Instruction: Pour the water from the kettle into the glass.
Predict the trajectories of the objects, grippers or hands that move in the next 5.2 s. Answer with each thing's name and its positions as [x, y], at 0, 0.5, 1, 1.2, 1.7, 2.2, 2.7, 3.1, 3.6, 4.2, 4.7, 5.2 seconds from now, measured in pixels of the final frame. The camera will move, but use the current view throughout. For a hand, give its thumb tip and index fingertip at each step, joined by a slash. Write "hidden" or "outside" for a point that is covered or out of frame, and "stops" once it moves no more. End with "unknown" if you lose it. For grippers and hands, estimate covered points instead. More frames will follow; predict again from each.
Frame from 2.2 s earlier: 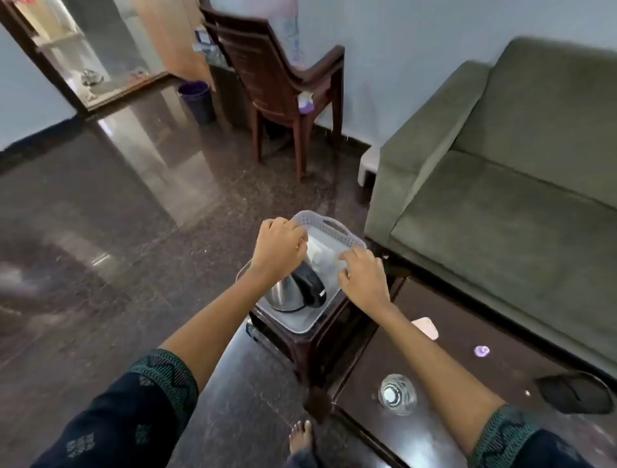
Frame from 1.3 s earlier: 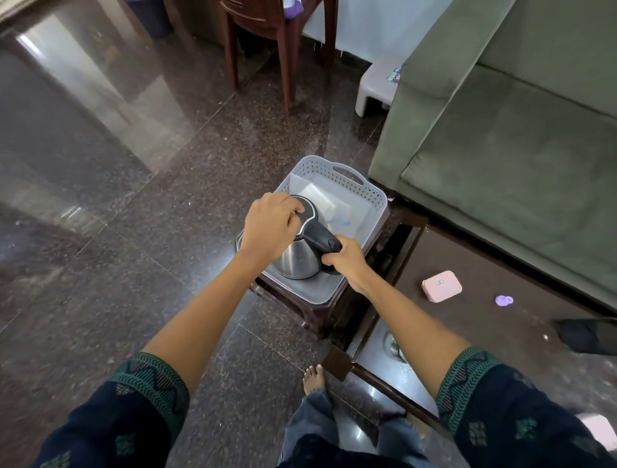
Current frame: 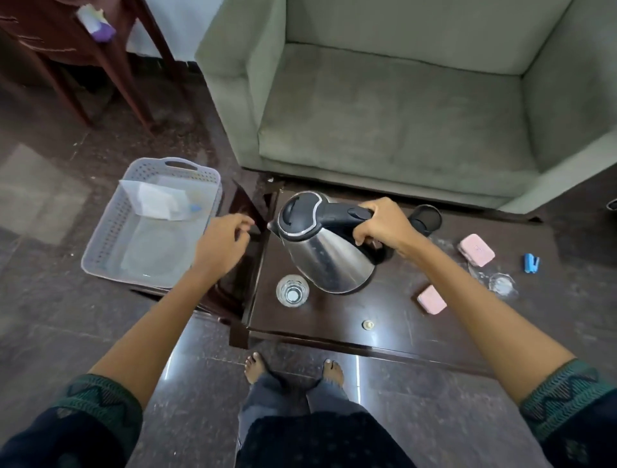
steel electric kettle with black handle: [323, 245] [341, 264] [337, 271] [337, 273] [336, 273] [339, 272] [341, 273] stops
left hand: [242, 233]/[252, 225] [288, 294]/[282, 263] [300, 309]/[283, 270] stops
right hand: [357, 243]/[357, 234] [366, 266]/[371, 255] [342, 279]/[363, 265] [338, 278]/[359, 266] [332, 277]/[352, 266] [332, 277]/[354, 263] stops

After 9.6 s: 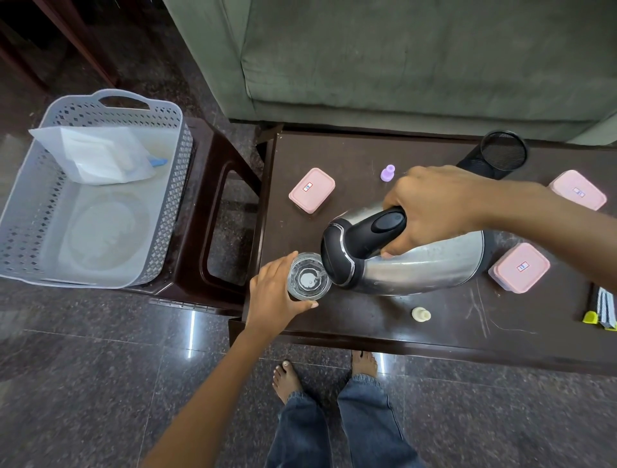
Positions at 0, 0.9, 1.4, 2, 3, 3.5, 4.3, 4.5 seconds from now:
right hand: [378, 250]/[411, 224] [378, 250]/[410, 223] [375, 248]/[409, 218] [368, 248]/[400, 217] [366, 258]/[398, 224] [363, 257]/[394, 224] [368, 258]/[403, 224] [369, 258]/[406, 227]

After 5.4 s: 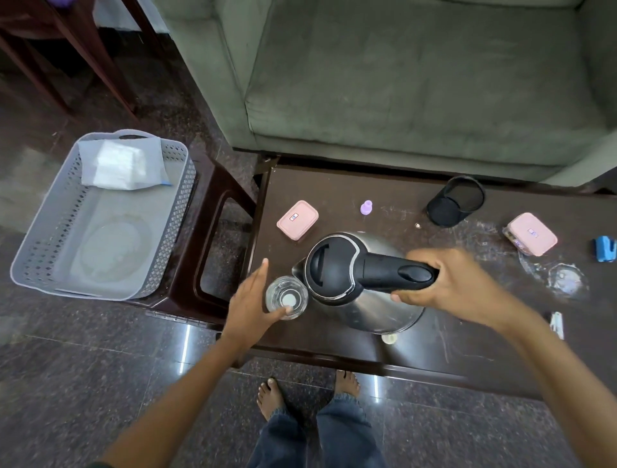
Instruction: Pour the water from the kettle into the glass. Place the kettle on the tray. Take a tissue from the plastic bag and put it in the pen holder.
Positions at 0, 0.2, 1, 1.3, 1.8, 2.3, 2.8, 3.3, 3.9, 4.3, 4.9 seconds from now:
steel electric kettle with black handle: [362, 281] [365, 271] [153, 210] [101, 223] [117, 253] stops
clear zip bag with blue seal: [123, 164] [123, 164] [123, 164] [123, 164] [123, 164] [123, 164] [116, 164] [157, 113] [352, 211] [358, 248] [365, 251]
left hand: [291, 309]/[265, 261] [265, 270]/[268, 243] outside/[24, 161] outside outside outside outside [78, 104]/[78, 71] [344, 213]/[343, 209] [346, 245]/[354, 242] [330, 237]/[331, 230]
right hand: [393, 297]/[419, 288] [404, 286]/[429, 276] [94, 182]/[113, 159] [35, 202]/[48, 189] [81, 250]/[79, 231] [104, 181]/[84, 167] [136, 152]/[142, 149] [219, 125]/[216, 121] [387, 253]/[385, 235] [367, 251]/[359, 256] [411, 246]/[408, 242]

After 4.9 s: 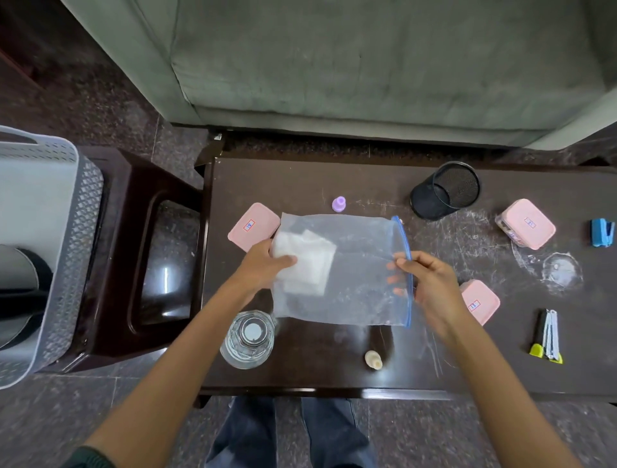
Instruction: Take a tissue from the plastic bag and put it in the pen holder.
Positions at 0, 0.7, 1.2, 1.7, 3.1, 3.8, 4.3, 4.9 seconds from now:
clear zip bag with blue seal: [341, 270] [340, 274] [349, 270] [350, 276] [332, 277] [327, 271] [322, 268] [322, 268]
white paper tissue: hidden hidden hidden hidden [352, 281] [441, 296] [389, 280] [386, 256]
left hand: [296, 257]/[297, 247] [341, 271]/[342, 255] [317, 265]/[320, 254] [336, 271]/[335, 272] [320, 293]/[303, 266] [310, 292]/[313, 258] [357, 261]/[366, 268] [360, 250]/[356, 245]
right hand: [397, 261]/[394, 258] [373, 243]/[342, 251] [357, 286]/[336, 276] [335, 268]/[339, 268] [362, 278]/[355, 271] [455, 287]/[456, 286] [402, 278]/[405, 283] [396, 259]/[391, 259]

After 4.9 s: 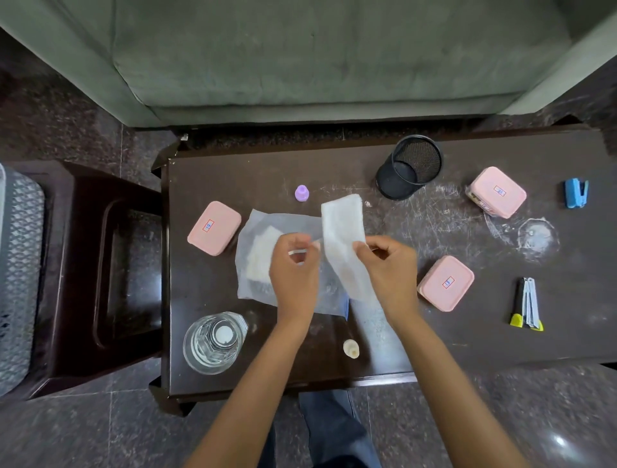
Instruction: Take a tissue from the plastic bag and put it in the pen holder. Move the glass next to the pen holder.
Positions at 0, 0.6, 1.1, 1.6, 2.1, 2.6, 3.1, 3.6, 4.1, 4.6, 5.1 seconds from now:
white paper tissue: [345, 243] [348, 252] [338, 253] [337, 253] [359, 238] [373, 247] [411, 204] [437, 151] [428, 154] [434, 150] [434, 150]
left hand: [317, 239]/[312, 235] [330, 241]/[335, 241] [330, 243]/[336, 245] [326, 248]/[332, 246] [352, 249]/[329, 224] [364, 249]/[362, 240] [349, 227]/[351, 219] [334, 228]/[336, 213] [334, 231]/[339, 218] [303, 248]/[315, 237] [247, 362]/[225, 309]
right hand: [356, 245]/[350, 245] [348, 248]/[347, 250] [337, 251]/[340, 249] [346, 252]/[347, 252] [363, 245]/[365, 238] [399, 234]/[400, 221] [456, 199]/[457, 190] [494, 124]/[483, 111] [468, 137]/[455, 123] [406, 237]/[398, 224] [277, 327]/[269, 315]

